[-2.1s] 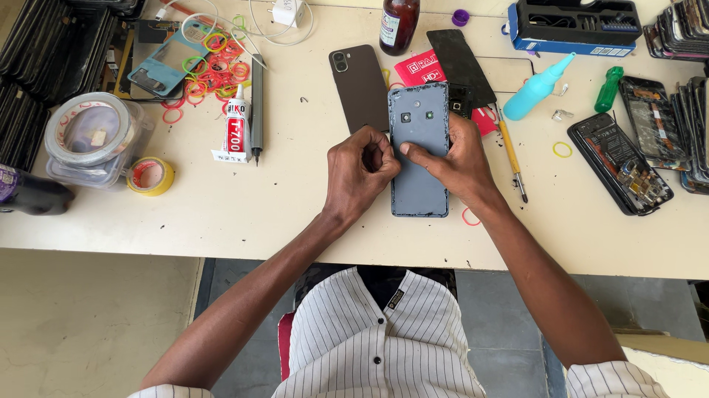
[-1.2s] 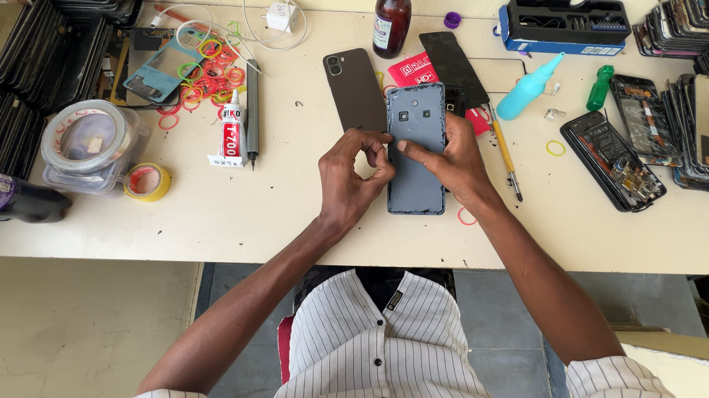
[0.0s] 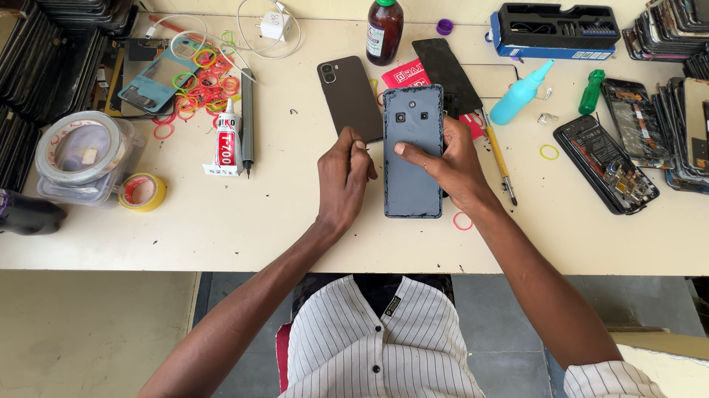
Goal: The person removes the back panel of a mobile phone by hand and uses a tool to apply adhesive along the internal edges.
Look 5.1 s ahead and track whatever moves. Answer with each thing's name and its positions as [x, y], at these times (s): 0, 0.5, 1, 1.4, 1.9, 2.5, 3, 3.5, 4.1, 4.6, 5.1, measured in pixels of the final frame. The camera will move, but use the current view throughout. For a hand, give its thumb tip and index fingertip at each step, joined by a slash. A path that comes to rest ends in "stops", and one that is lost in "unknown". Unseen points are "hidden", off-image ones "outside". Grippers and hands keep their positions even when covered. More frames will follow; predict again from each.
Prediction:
blue-grey phone back panel: [413, 151] [409, 156] [409, 154] [411, 155] [405, 161] stops
left hand: [357, 143]/[367, 157] [382, 143]/[382, 148] [376, 149]/[380, 146] [380, 146]/[381, 147] [377, 152]/[376, 158] [375, 150]/[377, 155] [371, 145]/[378, 151] [374, 150]/[377, 157] [374, 150]/[376, 153] [372, 144]/[378, 146] [376, 154]/[374, 160]
right hand: [398, 151]/[404, 132] [393, 155]/[398, 138] [394, 154]/[400, 135] [395, 157]/[399, 138] [391, 165]/[396, 142] stops

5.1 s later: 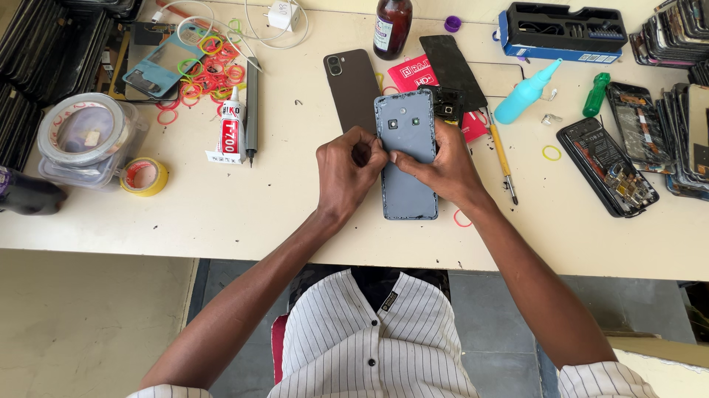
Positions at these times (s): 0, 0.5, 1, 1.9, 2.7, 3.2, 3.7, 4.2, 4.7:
left hand: [378, 147]/[376, 153] [379, 145]/[370, 151] [377, 149]/[369, 154] [374, 148]/[371, 152] [383, 135]/[383, 137] [375, 149]/[372, 152] [378, 138]/[382, 141] [376, 140]/[379, 140] [380, 142]/[374, 153]

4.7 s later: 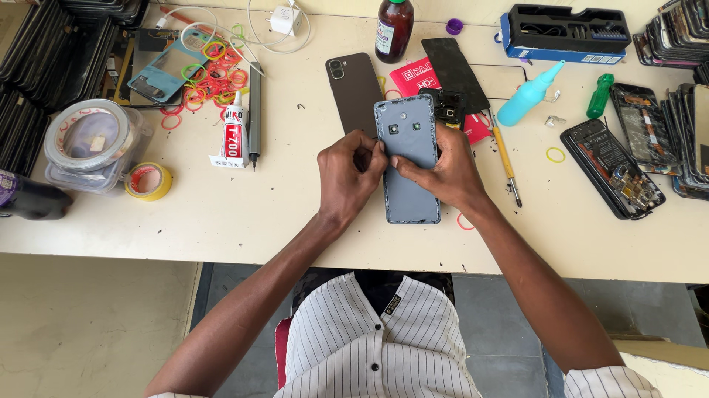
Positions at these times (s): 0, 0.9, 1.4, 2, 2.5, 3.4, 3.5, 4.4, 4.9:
left hand: [380, 147]/[375, 158] [381, 144]/[378, 153] [381, 145]/[376, 149] [378, 146]/[372, 152] [376, 149]/[377, 148] [364, 125]/[370, 158] [376, 133]/[378, 150] [376, 144]/[378, 142] [379, 143]/[381, 144]

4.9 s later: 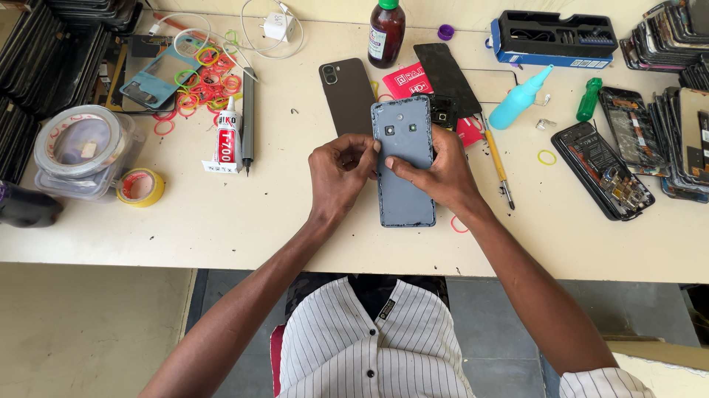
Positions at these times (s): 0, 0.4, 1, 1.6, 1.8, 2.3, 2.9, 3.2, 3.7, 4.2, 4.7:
left hand: [375, 146]/[377, 147] [370, 153]/[374, 156] [370, 152]/[374, 155] [372, 146]/[377, 151] [374, 149]/[376, 155] [370, 139]/[379, 146] [374, 148]/[369, 161] [373, 156]/[366, 157] [375, 156]/[364, 158] [373, 156]/[368, 158] [374, 159]/[370, 158]

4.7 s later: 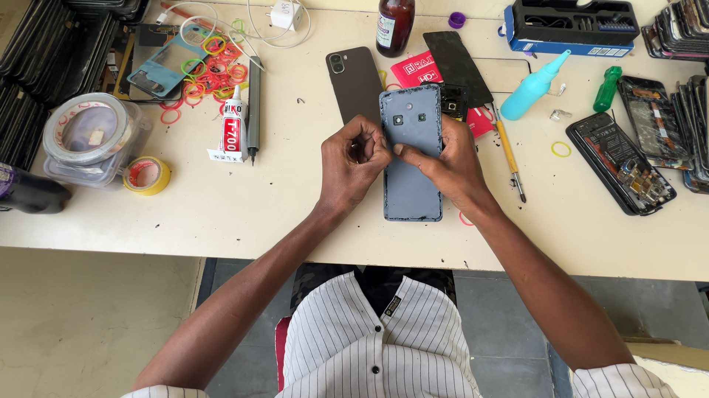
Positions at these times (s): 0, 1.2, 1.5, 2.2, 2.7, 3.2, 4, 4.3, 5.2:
left hand: [382, 150]/[378, 149] [376, 140]/[377, 144] [376, 143]/[376, 149] [374, 141]/[377, 136] [381, 131]/[384, 136] [375, 141]/[376, 150] [373, 133]/[375, 136] stops
right hand: [398, 152]/[403, 135] [395, 159]/[399, 138] [395, 162]/[399, 138] [394, 161]/[399, 139] [398, 155]/[403, 134] [394, 162]/[398, 140] stops

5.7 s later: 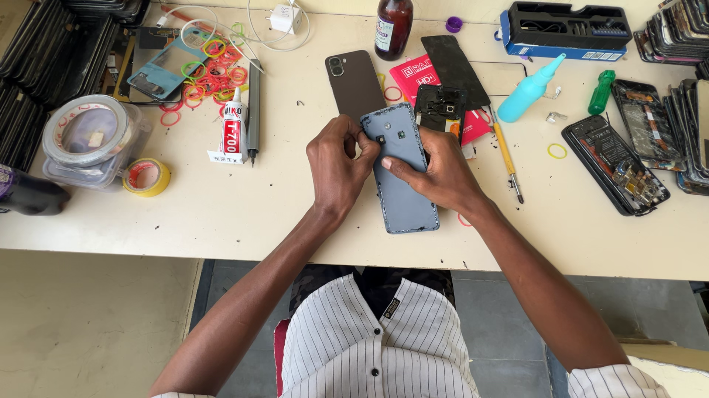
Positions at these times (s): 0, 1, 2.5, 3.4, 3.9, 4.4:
left hand: [364, 141]/[357, 148] [365, 121]/[371, 127] [362, 135]/[370, 140] [364, 134]/[370, 134] [363, 123]/[372, 125] [361, 131]/[369, 130]
right hand: [386, 164]/[394, 150] [391, 155]/[393, 132] [387, 164]/[388, 142] [387, 166]/[391, 147] [389, 158]/[393, 134] [385, 168]/[389, 149]

